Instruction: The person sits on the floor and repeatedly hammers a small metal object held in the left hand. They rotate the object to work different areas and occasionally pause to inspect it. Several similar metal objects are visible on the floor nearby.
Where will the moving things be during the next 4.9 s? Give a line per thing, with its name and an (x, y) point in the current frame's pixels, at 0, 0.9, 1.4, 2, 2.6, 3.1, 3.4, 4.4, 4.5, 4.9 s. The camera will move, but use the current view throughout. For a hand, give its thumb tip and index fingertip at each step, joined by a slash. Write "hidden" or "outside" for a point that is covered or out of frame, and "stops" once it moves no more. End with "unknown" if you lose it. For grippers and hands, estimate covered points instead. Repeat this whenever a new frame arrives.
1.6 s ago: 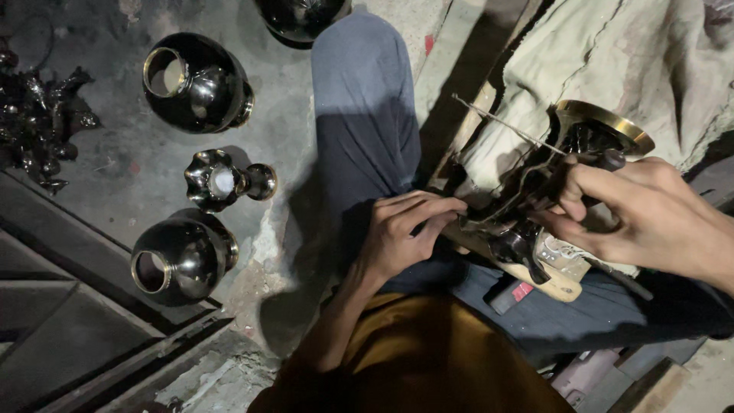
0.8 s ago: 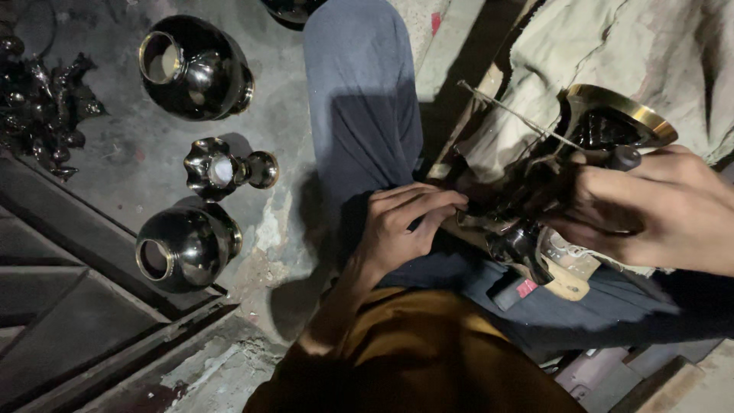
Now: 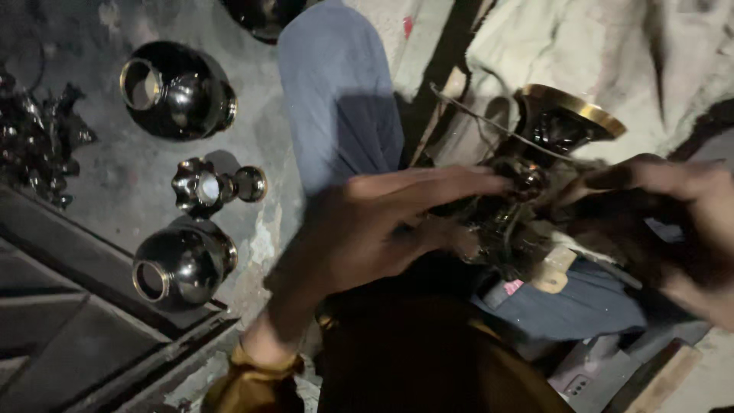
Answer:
small chisel with red band: (596, 189) (519, 143) (595, 184) (613, 191) (612, 191) (612, 187) (599, 184) (590, 184) (593, 184) (592, 203)
flat striking bar mallet: (502, 293) (504, 287) (646, 284) (712, 288) (696, 263) (731, 199) outside (705, 182) outside outside
left hand: (456, 237)/(476, 191) (529, 179)/(543, 123) (559, 213)/(620, 162) (565, 204)/(634, 168) (576, 196)/(642, 164) (569, 193)/(628, 160) (567, 191)/(616, 153) (564, 192)/(616, 146) (563, 198)/(619, 149) (579, 221)/(625, 177)
right hand: (603, 245)/(571, 199) (522, 268)/(559, 268) (659, 306)/(636, 302) (708, 271)/(677, 281) (648, 260)/(696, 249) (683, 230)/(672, 222) (679, 219)/(672, 223) (712, 200)/(695, 211) (716, 203)/(699, 209) (685, 235)/(673, 232)

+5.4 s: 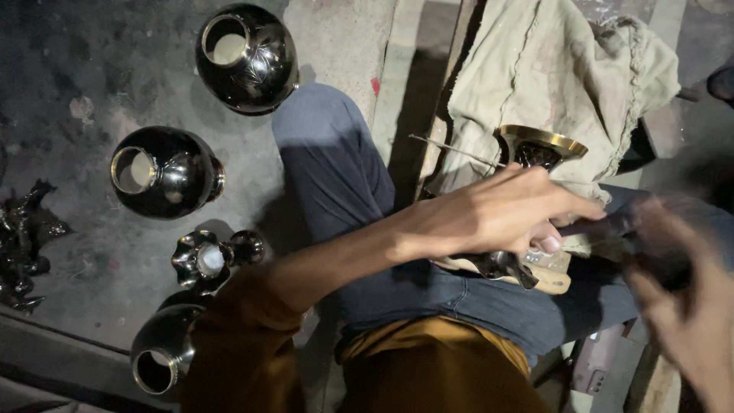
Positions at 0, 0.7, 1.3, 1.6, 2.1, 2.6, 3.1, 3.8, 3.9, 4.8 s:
small chisel with red band: (585, 227) (589, 222) (579, 215) (579, 216) (535, 200) (500, 199) (546, 203) (568, 216) (570, 219) (580, 240)
flat striking bar mallet: (671, 241) (663, 287) (696, 253) (693, 245) (687, 125) (569, 115) (694, 119) (700, 239) (670, 219) (664, 274)
left hand: (552, 226)/(597, 205) (543, 223)/(596, 196) (556, 227)/(589, 190) (559, 224)/(591, 189) (528, 213)/(540, 178) (514, 208)/(500, 183) (537, 224)/(551, 183) (548, 241)/(570, 204) (556, 241)/(583, 204) (548, 240)/(592, 240)
right hand: (629, 258)/(675, 237) (668, 249)/(681, 256) (677, 225)/(663, 244) (648, 239)/(659, 192) (643, 169)/(646, 157) (603, 121)/(606, 114) (644, 165)/(642, 159) (660, 233)/(657, 220) (657, 238)/(655, 224) (661, 291)/(683, 263)

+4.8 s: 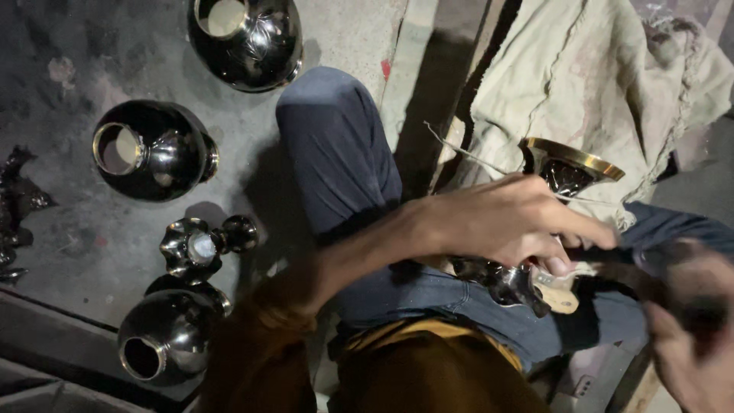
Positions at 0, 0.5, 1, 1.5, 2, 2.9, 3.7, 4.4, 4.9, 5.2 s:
small chisel with red band: (591, 255) (592, 246) (578, 241) (575, 223) (526, 201) (497, 208) (556, 218) (575, 245) (562, 224) (571, 227)
flat striking bar mallet: (665, 287) (681, 264) (698, 239) (716, 212) (628, 160) (587, 80) (663, 174) (726, 251) (729, 236) (726, 255)
left hand: (557, 252)/(603, 256) (552, 241)/(595, 228) (553, 247)/(569, 236) (556, 246)/(573, 217) (531, 215)/(536, 190) (512, 218)/(502, 207) (544, 244)/(561, 209) (545, 258)/(570, 237) (538, 240)/(571, 216) (544, 241)/(581, 216)
right hand: (660, 304)/(686, 277) (677, 288)/(675, 262) (670, 274)/(673, 241) (665, 247)/(671, 196) (653, 181)/(628, 112) (622, 115)/(563, 68) (661, 227)/(673, 160) (666, 268)/(707, 206) (664, 281)/(713, 216) (667, 281)/(717, 212)

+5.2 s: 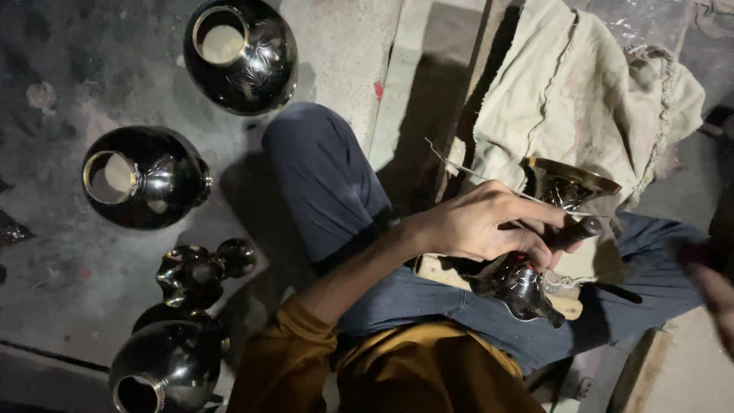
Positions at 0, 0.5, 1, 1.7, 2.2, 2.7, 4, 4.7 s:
small chisel with red band: (568, 236) (559, 235) (557, 232) (508, 216) (495, 220) (498, 230) (487, 233) (482, 233)
flat striking bar mallet: (705, 255) (727, 273) (671, 220) (596, 150) (545, 114) (553, 119) (522, 195) (521, 187)
left hand: (543, 250)/(576, 225) (538, 249)/(568, 236) (539, 250)/(556, 227) (517, 230)/(519, 214) (509, 236)/(496, 212) (511, 244)/(509, 241) (508, 246)/(496, 242) (500, 238)/(497, 241)
right hand: (655, 282)/(693, 215) (641, 259)/(648, 181) (642, 231)/(629, 144) (640, 159)/(590, 74) (588, 149)/(555, 75) (567, 175)/(558, 101) (608, 170)/(619, 156) (607, 167)/(621, 140)

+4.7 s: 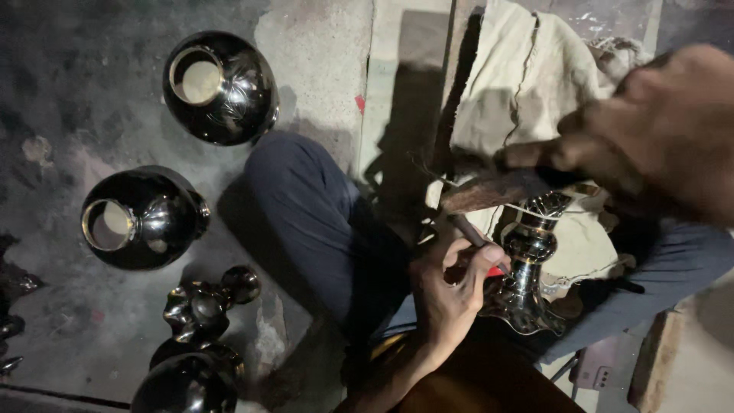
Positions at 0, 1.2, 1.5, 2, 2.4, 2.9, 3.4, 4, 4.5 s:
small chisel with red band: (476, 239) (506, 239) (505, 232) (526, 231) (540, 231) (559, 227) (568, 230) (515, 232) (497, 223)
flat striking bar mallet: (510, 188) (670, 167) (680, 107) (681, 150) (668, 164) (696, 183) (692, 170) (605, 149) (694, 173)
left hand: (494, 243)/(493, 245) (522, 252)/(516, 238) (516, 251)/(524, 250) (520, 250)/(530, 241) (538, 242)/(548, 223) (544, 244)/(559, 214) (551, 246)/(568, 213) (509, 252)/(522, 249) (516, 239)/(497, 218)
right hand: (592, 161)/(604, 132) (673, 219)/(683, 168) (694, 162)/(717, 97) (664, 197)/(679, 94) (652, 220)/(611, 126) (667, 247)/(622, 169) (681, 241)/(627, 174) (648, 177)/(604, 96) (655, 220)/(682, 161)

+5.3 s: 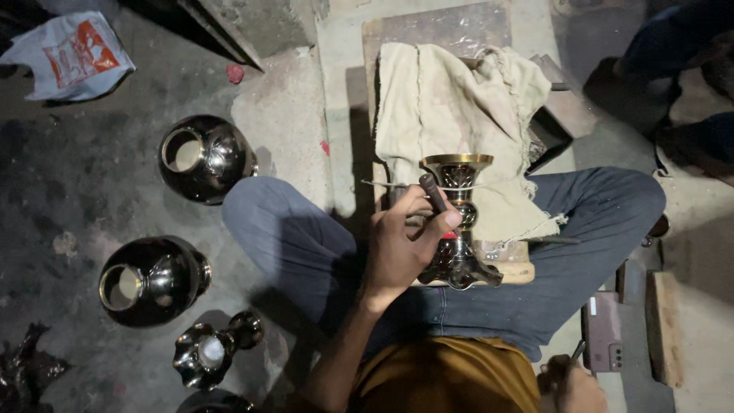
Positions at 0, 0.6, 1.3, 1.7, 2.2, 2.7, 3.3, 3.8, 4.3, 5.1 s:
small chisel with red band: (437, 202) (433, 201) (421, 198) (411, 198) (424, 202) (392, 214) (406, 221) (403, 220) (398, 224) (387, 232)
left hand: (455, 212)/(446, 207) (451, 213)/(441, 204) (439, 211)/(429, 202) (431, 210)/(422, 201) (446, 214)/(437, 203) (415, 224)/(405, 214) (424, 231)/(419, 226) (423, 230)/(417, 224) (417, 231)/(411, 225) (407, 240)/(402, 234)
right hand: (542, 361)/(555, 348) (564, 371)/(583, 359) (639, 317)/(635, 318) (663, 339)/(662, 340) (680, 331)/(689, 329) (509, 245)/(510, 234) (493, 244)/(493, 222) (577, 251)/(562, 220) (489, 221)/(474, 206) (496, 251)/(490, 240)

